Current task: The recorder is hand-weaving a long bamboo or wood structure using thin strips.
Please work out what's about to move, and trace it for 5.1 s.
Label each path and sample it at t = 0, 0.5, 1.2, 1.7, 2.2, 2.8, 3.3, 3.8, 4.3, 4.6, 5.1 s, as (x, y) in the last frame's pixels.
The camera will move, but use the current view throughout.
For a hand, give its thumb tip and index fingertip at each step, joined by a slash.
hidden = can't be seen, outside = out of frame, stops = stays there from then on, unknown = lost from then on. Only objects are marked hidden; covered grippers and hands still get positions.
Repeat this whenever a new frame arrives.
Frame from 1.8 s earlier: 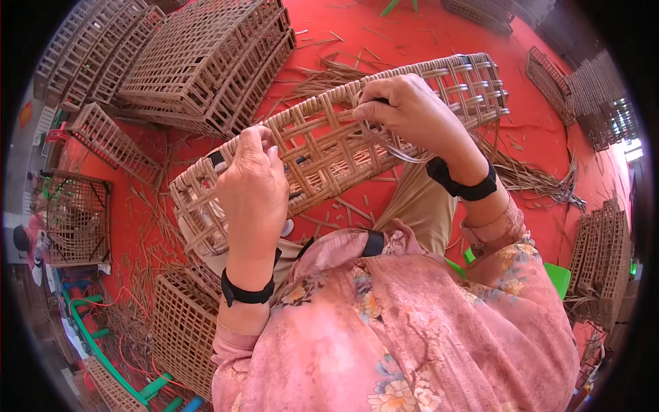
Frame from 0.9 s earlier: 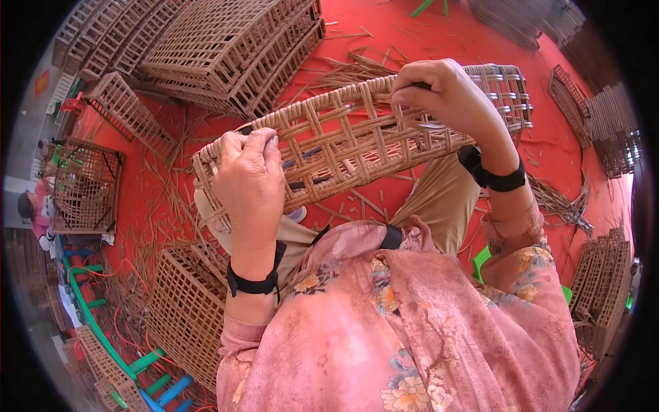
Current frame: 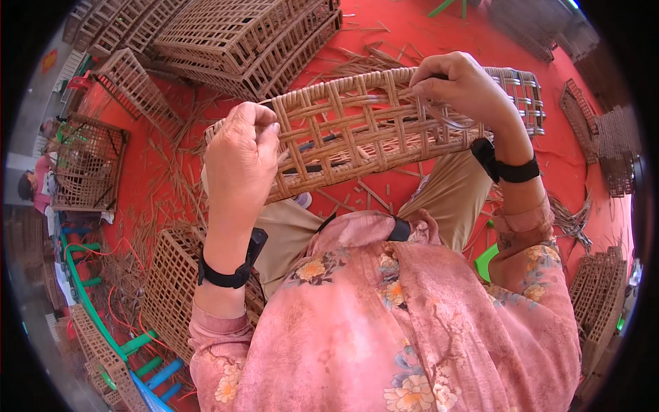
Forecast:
long woven basket frame: (366, 126) (369, 126) (381, 126) (344, 144) (327, 152) (333, 135) (306, 143) (291, 151) (289, 148) (287, 146) (291, 153)
long thin weaving strips: (438, 115) (435, 121) (436, 75) (169, 135) (261, 130) (276, 138) (217, 139) (197, 155) (202, 160) (184, 171) (157, 162)
left hand: (273, 126)/(269, 120) (285, 115)/(274, 112) (260, 115)/(256, 111) (83, 180)/(82, 179) (229, 135)/(229, 125) (236, 145)/(236, 132) (183, 142)/(178, 133) (159, 176)/(154, 169) (165, 181)/(165, 174) (153, 181)/(170, 157) (156, 163)/(193, 180)
right hand: (418, 89)/(420, 88) (415, 93)/(418, 94) (456, 78)/(442, 59) (310, 97)/(296, 80) (296, 127)/(308, 129) (303, 135)/(321, 136) (271, 148)/(258, 109) (279, 146)/(253, 122) (280, 145)/(262, 120) (285, 144)/(264, 120) (289, 139)/(271, 111)

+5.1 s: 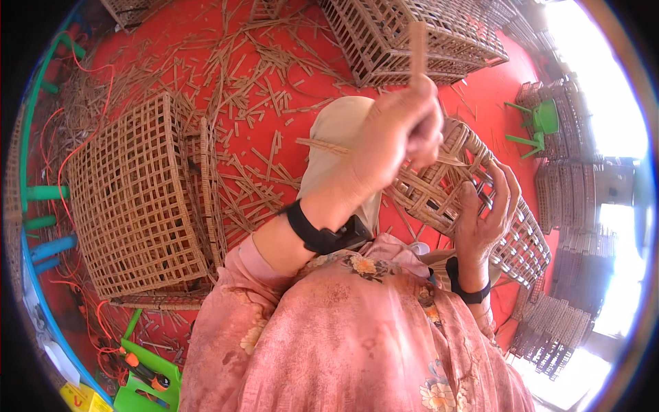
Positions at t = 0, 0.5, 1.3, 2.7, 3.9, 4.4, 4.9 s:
long woven basket frame: (463, 196) (465, 190) (500, 214) (491, 211) (450, 101) (489, 62) (523, 149)
long thin weaving strips: (419, 72) (368, 128) (364, 99) (435, 56) (403, 114) (383, 98) (303, 37)
left hand: (432, 79)/(426, 140) (312, 60)/(315, 82) (351, 115)/(351, 90) (429, 55)/(438, 114) (359, 107)/(356, 121) (334, 111)/(331, 123) (228, 90)/(214, 90)
right hand: (469, 185)/(491, 163) (459, 184)/(486, 163) (446, 153)/(451, 150) (407, 216)/(428, 187) (471, 97)/(498, 58) (458, 103)/(495, 58) (432, 150)/(477, 99)

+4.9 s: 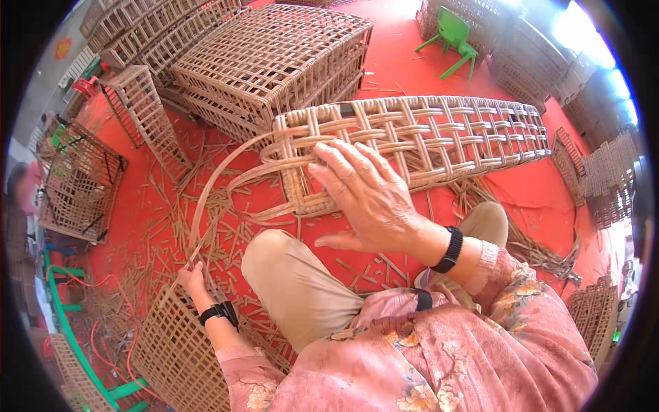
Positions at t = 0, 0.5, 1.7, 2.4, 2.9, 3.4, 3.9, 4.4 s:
long woven basket frame: (412, 144) (444, 204) (421, 264) (440, 256) (444, 244) (438, 210) stops
long thin weaving strips: (214, 180) (283, 215) (298, 251) (368, 219) (377, 203) (383, 178) (388, 156) (418, 160)
left hand: (199, 262)/(192, 266) (299, 206)/(294, 188) (298, 237)/(282, 231) (370, 239)/(375, 214) (361, 216)/(369, 201) (330, 165)/(335, 152) (373, 168)/(377, 153) (415, 172)/(421, 155)
right hand: (326, 241)/(319, 164) (341, 291)/(331, 239) (351, 238)/(354, 227) (401, 224)/(404, 214) (403, 221)/(395, 199) (398, 175)/(413, 161) (398, 170)/(410, 162) (425, 172)/(435, 167)

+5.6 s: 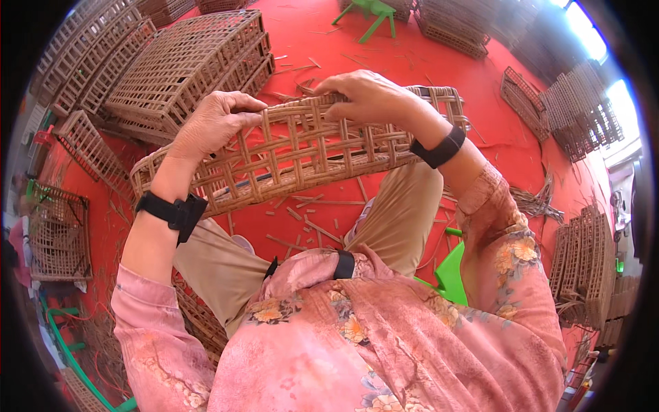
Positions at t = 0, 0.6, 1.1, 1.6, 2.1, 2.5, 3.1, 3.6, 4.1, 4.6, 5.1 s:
long woven basket frame: (304, 149) (317, 152) (330, 153) (332, 150) (345, 150) (346, 150) (357, 149) (357, 150) (363, 146) (369, 146) (384, 139)
long thin weaving strips: (288, 103) (303, 95) hidden hidden hidden hidden hidden hidden hidden (446, 97) (461, 101)
left hand: (262, 121)/(266, 110) (296, 112)/(300, 100) (339, 118)/(340, 97) (344, 107)/(345, 93) (375, 113)/(376, 94) (381, 106)/(379, 92) (409, 110)/(407, 93) (416, 101)/(409, 93) (440, 107)/(433, 92) (439, 104)/(434, 94) (434, 79)/(427, 71)
right hand: (323, 111)/(317, 92) (323, 112)/(326, 106) (364, 113)/(356, 95) (364, 108)/(359, 98) (405, 114)/(393, 91) (401, 107)/(394, 96) (431, 109)/(423, 93) (431, 105)/(421, 93) (448, 108)/(438, 89) (454, 98)/(452, 97) (467, 126)/(470, 117)

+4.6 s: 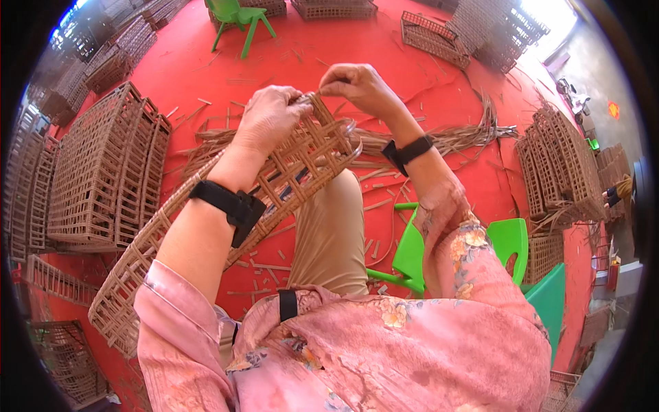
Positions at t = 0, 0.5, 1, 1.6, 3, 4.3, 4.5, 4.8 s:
long woven basket frame: (252, 196) (251, 199) (181, 261) (141, 303) (132, 309) (161, 256) (167, 257) (160, 270)
long thin weaving strips: (314, 95) (326, 95) hidden hidden (144, 238) (266, 160) (268, 163) (225, 209)
left hand: (306, 109)/(299, 98) (272, 96)/(268, 86) (171, 328)/(166, 321) (202, 284)/(191, 272) unknown
right hand: (323, 91)/(323, 90) (345, 121)/(344, 108) (330, 185)/(323, 164) (337, 168)/(339, 145) (218, 157)/(220, 156) (421, 84)/(400, 86) (419, 80)/(402, 83) (415, 88)/(403, 90)

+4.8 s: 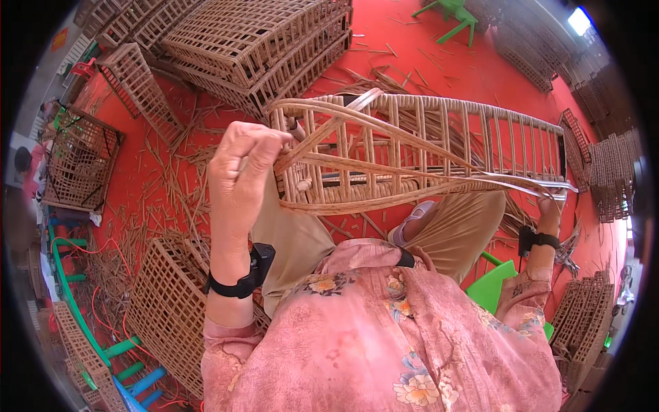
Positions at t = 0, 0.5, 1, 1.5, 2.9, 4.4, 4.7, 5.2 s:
long woven basket frame: (412, 149) (426, 146) stops
long thin weaving strips: (422, 149) (421, 142) (447, 154) (383, 147) (314, 78) (542, 122) (453, 166) (401, 182)
left hand: (270, 132)/(278, 134) (366, 165)/(361, 145) (423, 211)/(431, 197) (419, 220)/(427, 207) (173, 235)/(196, 236) (513, 54)/(499, 55) (353, 133)/(354, 111) (167, 176)/(173, 169)
right hand: (560, 181)/(553, 176) (505, 215)/(502, 214) (511, 247)/(506, 226) (432, 200)/(421, 153) (542, 54)/(542, 39) (489, 298)/(450, 158) (562, 168)/(543, 121) (547, 165)/(539, 152)

